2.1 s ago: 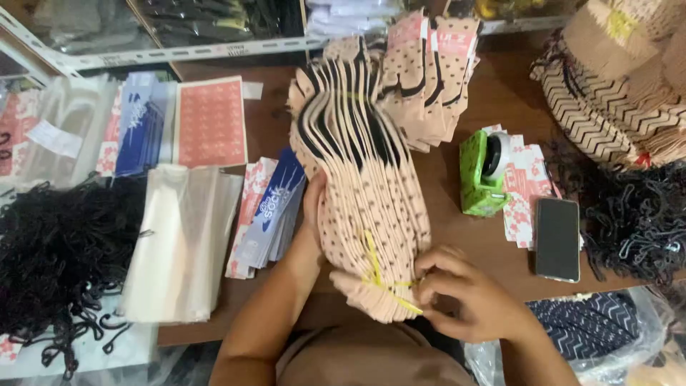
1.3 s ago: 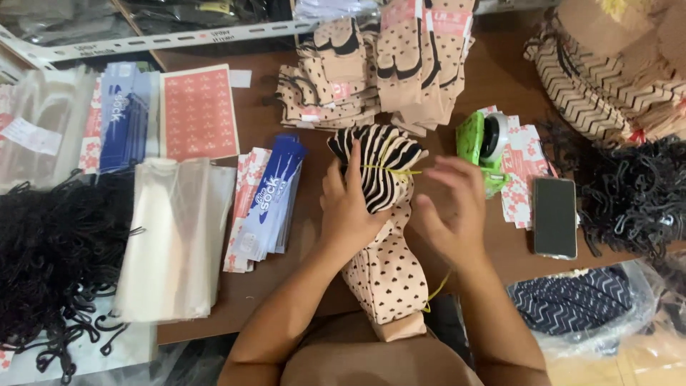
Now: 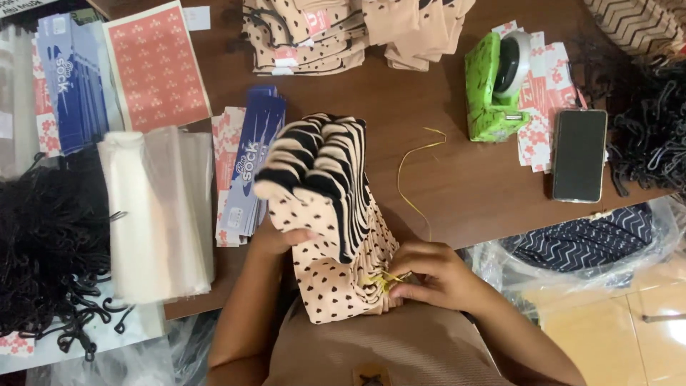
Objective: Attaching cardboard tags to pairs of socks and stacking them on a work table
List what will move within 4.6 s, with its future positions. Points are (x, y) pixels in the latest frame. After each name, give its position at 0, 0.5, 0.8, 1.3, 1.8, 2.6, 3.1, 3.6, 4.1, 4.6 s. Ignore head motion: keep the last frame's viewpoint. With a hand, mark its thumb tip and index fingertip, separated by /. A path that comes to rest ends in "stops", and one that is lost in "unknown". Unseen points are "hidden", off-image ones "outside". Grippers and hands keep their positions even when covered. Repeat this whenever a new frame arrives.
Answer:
stack of beige heart-print toe socks: (332, 220) (339, 227) (357, 239) (327, 183) (451, 183) (426, 155) (422, 172) (357, 200) (356, 167) (354, 163)
yellow tie string: (386, 281) (399, 269) (425, 256) hidden hidden hidden hidden hidden hidden hidden
left hand: (312, 236)/(303, 195) (326, 237)/(327, 207) (335, 258)/(336, 191) (335, 168)/(341, 124) (449, 288)/(368, 145) outside/(406, 286) (293, 256)/(350, 185) (353, 272)/(305, 203) (357, 249)/(323, 190) (359, 268)/(310, 200)
right hand: (386, 297)/(392, 281) (396, 276)/(397, 276) (452, 248)/(451, 258) (569, 294)/(574, 286) (591, 179)/(500, 118) (392, 251)/(622, 174) (367, 123)/(439, 55) (387, 201)/(414, 154) (361, 212)/(379, 175) (359, 235)/(391, 175)

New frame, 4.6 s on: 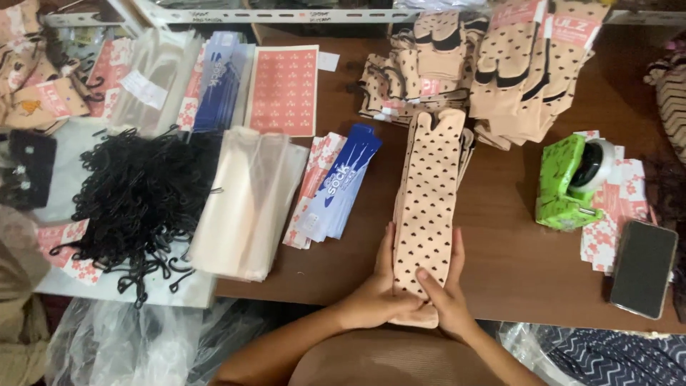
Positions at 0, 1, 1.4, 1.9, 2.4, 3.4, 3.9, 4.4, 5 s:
stack of beige heart-print toe socks: (429, 209) (438, 178) stops
pair of beige heart-print socks: hidden (423, 215) (421, 250) (422, 247) (420, 248) (429, 253) (440, 256) stops
black plastic hanger hook: hidden hidden hidden hidden hidden (443, 194) (459, 190) (463, 188) (457, 187)
pink floral ULZ cardboard tag: hidden hidden hidden hidden hidden hidden hidden (592, 224) (442, 229)
left hand: (417, 300)/(387, 227) (430, 252)/(427, 178) (426, 233)/(431, 218) (429, 227)/(427, 212) (429, 228)/(431, 210) (436, 262)/(446, 226) (447, 258)/(413, 199) (449, 254)/(419, 183) (429, 223)/(424, 181)
right hand: (423, 271)/(462, 228) (466, 137)/(471, 124) (480, 299)/(459, 269) (640, 157)/(653, 153) (654, 209)/(667, 218) (468, 186)/(457, 195) (595, 223)/(601, 228) (610, 222)/(605, 222) (474, 228)/(468, 196)

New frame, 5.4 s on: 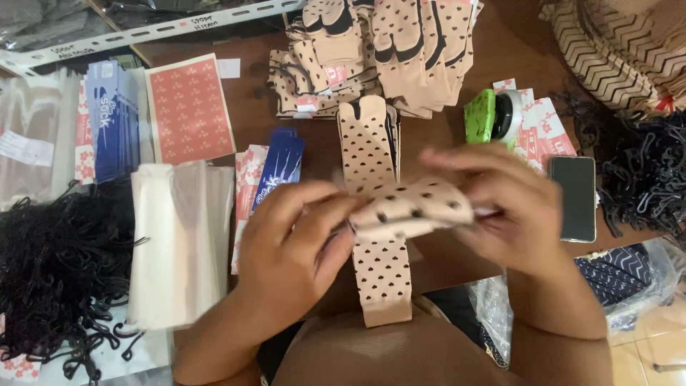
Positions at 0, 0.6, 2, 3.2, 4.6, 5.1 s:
pair of beige heart-print socks: (407, 209) (366, 176) (369, 175) (402, 44) stops
pair of beige heart-print socks: hidden hidden hidden (364, 197) (386, 242) (383, 243)
black plastic hanger hook: (394, 203) (411, 237) (412, 232) hidden hidden hidden
pink floral ULZ cardboard tag: (480, 212) (384, 195) (386, 198) (403, 7) stops
left hand: (360, 220)/(356, 199) (363, 217)/(370, 214) (371, 209)/(377, 186) (414, 274)/(408, 226) (382, 219)/(389, 197) (378, 231)/(360, 199)
right hand: (420, 215)/(435, 201) (401, 198)/(399, 193) (411, 185)/(391, 172) (378, 101)/(361, 97) (558, 101)/(582, 107) (621, 98)/(627, 100)

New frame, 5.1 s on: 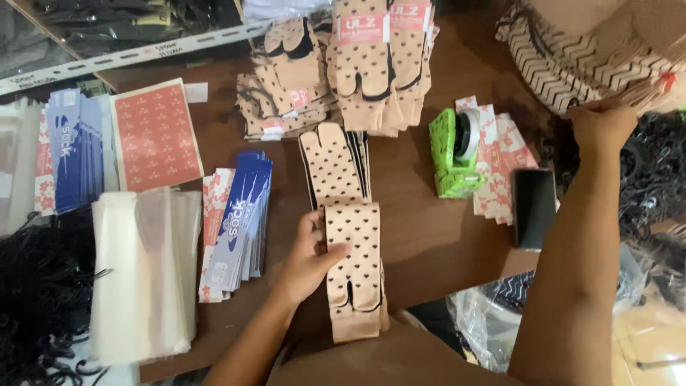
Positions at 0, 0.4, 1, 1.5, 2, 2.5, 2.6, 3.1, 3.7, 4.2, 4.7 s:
pair of beige heart-print socks: (354, 263) (357, 265) (354, 269) (357, 272) (354, 271) (353, 274) (354, 271) (357, 271) (335, 203) stops
black plastic hanger hook: hidden hidden (358, 197) (362, 198) (356, 198) (355, 200) (358, 197) (364, 223) (373, 255) (377, 251) (378, 252)
pink floral ULZ cardboard tag: hidden hidden hidden (494, 182) (502, 135) (364, 241) (357, 232) (354, 250) (387, 195) (351, 221) (350, 223)
left hand: (348, 251)/(331, 219) (357, 264)/(358, 231) (353, 277)/(354, 235) (392, 280)/(374, 220) (352, 245)/(350, 206) (352, 243)/(357, 242) (336, 230)/(340, 222) (329, 251)/(327, 232) (332, 248)/(337, 242) (341, 226)/(339, 226) (339, 227)/(338, 208)
right hand: (576, 111)/(582, 113) (409, 136)/(410, 118) (377, 192)/(364, 192) (488, 182)/(496, 176) (512, 162)/(506, 154) (374, 236)/(370, 234) (378, 223)/(368, 206) (367, 248)/(374, 227) (404, 201)/(417, 174) (363, 235)/(362, 226) (357, 234)/(346, 202)

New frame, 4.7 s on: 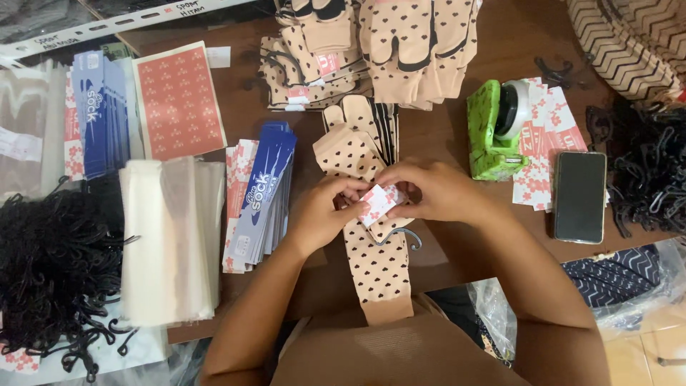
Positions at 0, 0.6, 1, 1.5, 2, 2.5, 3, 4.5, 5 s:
pair of beige heart-print socks: (362, 180) (366, 182) (367, 184) (367, 182) (428, 28) (463, 114) stops
pair of beige heart-print socks: hidden hidden hidden hidden hidden (355, 193) (352, 194) (384, 237) (380, 244)
pink floral ULZ cardboard tag: (378, 203) (384, 200) (385, 202) (384, 200) outside (482, 72) stops
left hand: (366, 206)/(366, 186) (367, 200)/(370, 193) (369, 205)/(370, 189) (364, 204)/(366, 186) (374, 227)/(367, 190) (408, 274)/(401, 222) (405, 285)/(404, 236) (375, 217)/(380, 193) (376, 245)/(357, 206)
right hand: (387, 215)/(376, 180) (526, 142)/(524, 143) (504, 181)/(509, 181) (401, 192)/(409, 175) (429, 15)/outside (349, 96)/(338, 92) (338, 95)/(336, 96) (606, 71)/(617, 65) (427, 106)/(424, 93)

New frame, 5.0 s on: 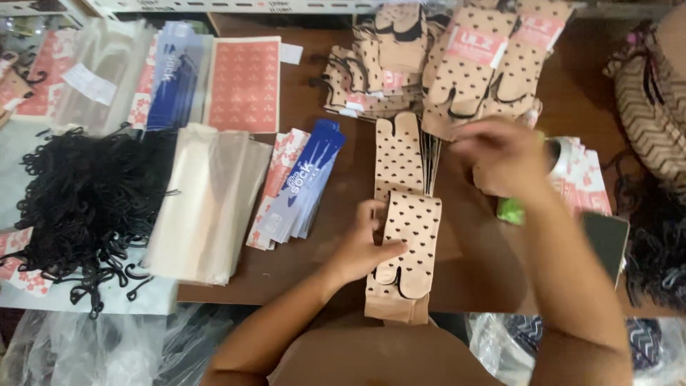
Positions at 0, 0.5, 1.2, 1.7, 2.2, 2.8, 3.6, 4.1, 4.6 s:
pair of beige heart-print socks: (408, 249) (409, 253) (411, 234) (408, 236) (405, 238) (409, 224) (397, 174) stops
black plastic hanger hook: hidden (419, 195) (428, 169) (431, 173) (428, 177) (423, 204) (416, 241) stops
pink floral ULZ cardboard tag: hidden hidden (563, 208) (555, 209) (405, 204) (416, 216) (402, 202) (405, 200) (408, 200)
left hand: (406, 247)/(392, 210) (403, 259)/(414, 223) (413, 240)/(380, 185) (409, 242)/(386, 168) (381, 249)/(370, 179) (405, 208)/(395, 189) (358, 209)/(387, 210) (390, 203)/(400, 188) (390, 204)/(402, 190)
right hand: (478, 133)/(479, 121) (433, 190)/(421, 198) (579, 209)/(583, 200) (563, 220)/(567, 218) (459, 205)/(451, 180) (435, 225)/(445, 208) (408, 214)/(408, 207) (537, 194)/(553, 192) (541, 221)/(544, 226)

